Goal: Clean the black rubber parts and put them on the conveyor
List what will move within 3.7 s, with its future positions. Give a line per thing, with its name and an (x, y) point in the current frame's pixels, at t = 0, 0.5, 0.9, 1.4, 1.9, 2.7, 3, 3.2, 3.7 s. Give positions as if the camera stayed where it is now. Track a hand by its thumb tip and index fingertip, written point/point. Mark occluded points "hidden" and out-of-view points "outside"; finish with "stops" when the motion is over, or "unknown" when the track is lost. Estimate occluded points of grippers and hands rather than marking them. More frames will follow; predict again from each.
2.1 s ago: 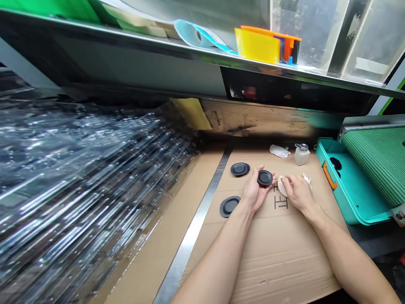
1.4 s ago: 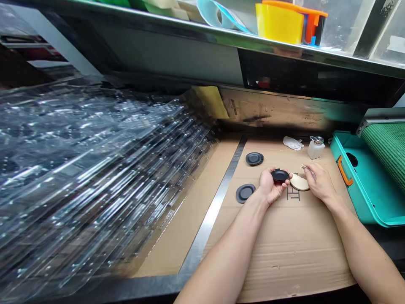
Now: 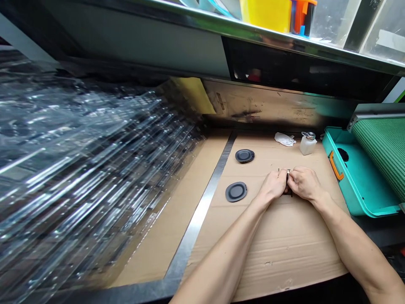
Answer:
black oval rubber part: (287, 183) (288, 188) (289, 184) (281, 179) (274, 174) (284, 180) (285, 184) (288, 182) (288, 174)
small white cloth: (289, 171) (289, 175) (292, 172) (293, 176) (298, 175) (284, 173) (285, 174) (301, 164) (314, 164)
left hand: (287, 169)/(288, 190) (288, 170)/(289, 190) (288, 171)/(289, 191) (276, 168)/(287, 176) (272, 168)/(285, 170) (279, 169)/(291, 177) (284, 171)/(292, 181) (284, 172)/(297, 182) (300, 178)/(289, 168)
right hand: (289, 177)/(291, 183) (291, 178)/(292, 186) (291, 178)/(293, 186) (292, 174)/(292, 181) (296, 173)/(295, 178) (287, 175)/(284, 178) (287, 175)/(285, 178) (298, 163)/(294, 164) (311, 161)/(307, 163)

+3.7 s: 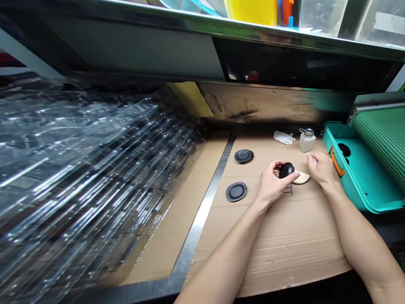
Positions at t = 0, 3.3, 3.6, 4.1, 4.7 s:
small white cloth: (313, 159) (316, 173) stops
left hand: (298, 174)/(287, 164) (273, 261)/(278, 268) (274, 259)/(278, 265) (279, 268)/(279, 262) (278, 268)/(279, 260)

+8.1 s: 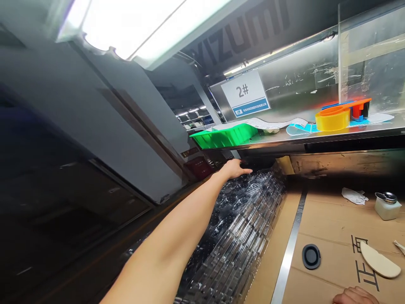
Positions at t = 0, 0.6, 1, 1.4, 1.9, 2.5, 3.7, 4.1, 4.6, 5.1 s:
black oval rubber part: hidden hidden hidden outside outside (359, 243) (354, 234) (357, 235) (360, 237) (359, 238)
cream half-round sponge: (380, 262) (380, 262) (380, 262) (376, 253) (380, 247) (384, 239) (365, 233) (391, 237) (374, 252) (367, 252)

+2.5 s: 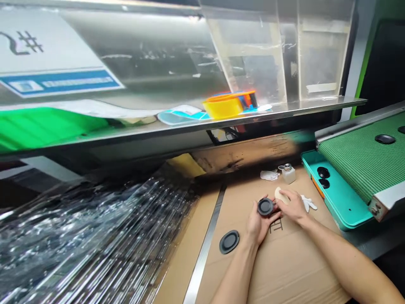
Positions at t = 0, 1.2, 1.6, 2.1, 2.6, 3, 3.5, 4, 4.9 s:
black oval rubber part: (266, 207) (262, 202) (265, 202) (267, 202) (267, 203) (268, 203) (266, 203) (256, 203) (263, 202)
cream half-round sponge: (280, 195) (265, 196) (278, 190) (270, 206) (263, 208) (268, 193) (266, 198) (268, 206) (268, 206)
small white cloth: (308, 203) (308, 203) (308, 203) (308, 203) (308, 203) (308, 203) (308, 203) (299, 187) (284, 162)
left hand: (258, 200)/(268, 195) (261, 198)/(269, 191) (259, 197)/(267, 191) (264, 197)/(271, 191) (263, 197)/(271, 194) (263, 198)/(271, 194) (261, 199)/(269, 194) (250, 198)/(258, 194) (259, 194)/(269, 191)
right hand: (279, 198)/(278, 191) (267, 207)/(265, 200) (278, 194)/(281, 180) (272, 202)/(272, 200) (271, 202)/(269, 199) (272, 196)/(274, 190) (273, 200)/(275, 193) (294, 190)/(297, 188) (291, 160)/(290, 161)

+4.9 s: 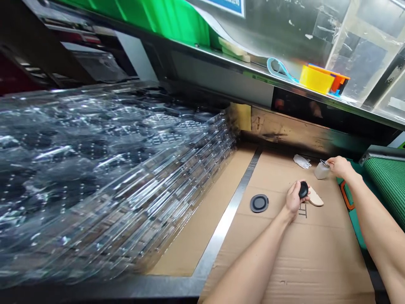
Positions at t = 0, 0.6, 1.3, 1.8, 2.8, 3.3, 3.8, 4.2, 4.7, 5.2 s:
black oval rubber part: (303, 189) (300, 190) (303, 200) (303, 201) (305, 202) (305, 203) (300, 197) (301, 200) (306, 202) (304, 199)
small white cloth: (327, 162) (330, 169) (321, 197) (318, 195) (321, 194) (322, 195) (329, 194) (322, 194) (332, 197) (338, 198)
left hand: (299, 180)/(305, 181) (297, 181)/(305, 183) (301, 184)/(309, 201) (300, 184)/(308, 202) (303, 187)/(309, 207) (304, 188)/(310, 207) (297, 187)/(309, 197) (297, 186)/(308, 198) (296, 183)/(309, 206) (298, 181)/(307, 204)
right hand: (331, 164)/(327, 163) (331, 163)/(328, 164) (309, 195)/(305, 196) (306, 195)/(303, 196) (307, 196)/(306, 199) (308, 197)/(306, 199) (311, 191)/(308, 192) (307, 197)/(300, 196) (308, 194)/(304, 193) (308, 208)/(305, 212)

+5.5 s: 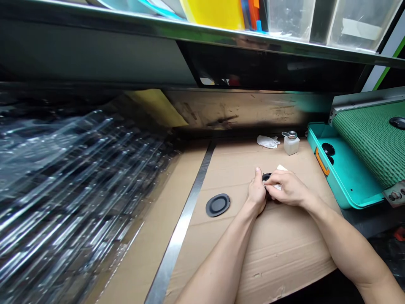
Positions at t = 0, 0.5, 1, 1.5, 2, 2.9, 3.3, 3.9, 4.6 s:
black oval rubber part: (267, 179) (268, 181) (263, 178) (267, 180) (270, 183) (276, 192) (268, 180) (259, 176) (267, 173)
small white cloth: (280, 174) (273, 175) (282, 171) (276, 176) (278, 177) (279, 175) (281, 170) (298, 163) (310, 176)
left hand: (260, 165)/(271, 182) (261, 166)/(269, 182) (250, 164)/(269, 171) (257, 166)/(272, 178) (261, 166)/(274, 182) (273, 170)/(279, 189) (256, 167)/(272, 175) (249, 169)/(267, 170) (281, 176)/(259, 153)
right hand: (272, 185)/(268, 189) (275, 180)/(272, 182) (280, 175)/(277, 177) (274, 177)/(270, 177) (273, 176)/(270, 176) (275, 177)/(275, 180) (279, 171)/(278, 175) (295, 161)/(295, 162) (282, 177)/(279, 171)

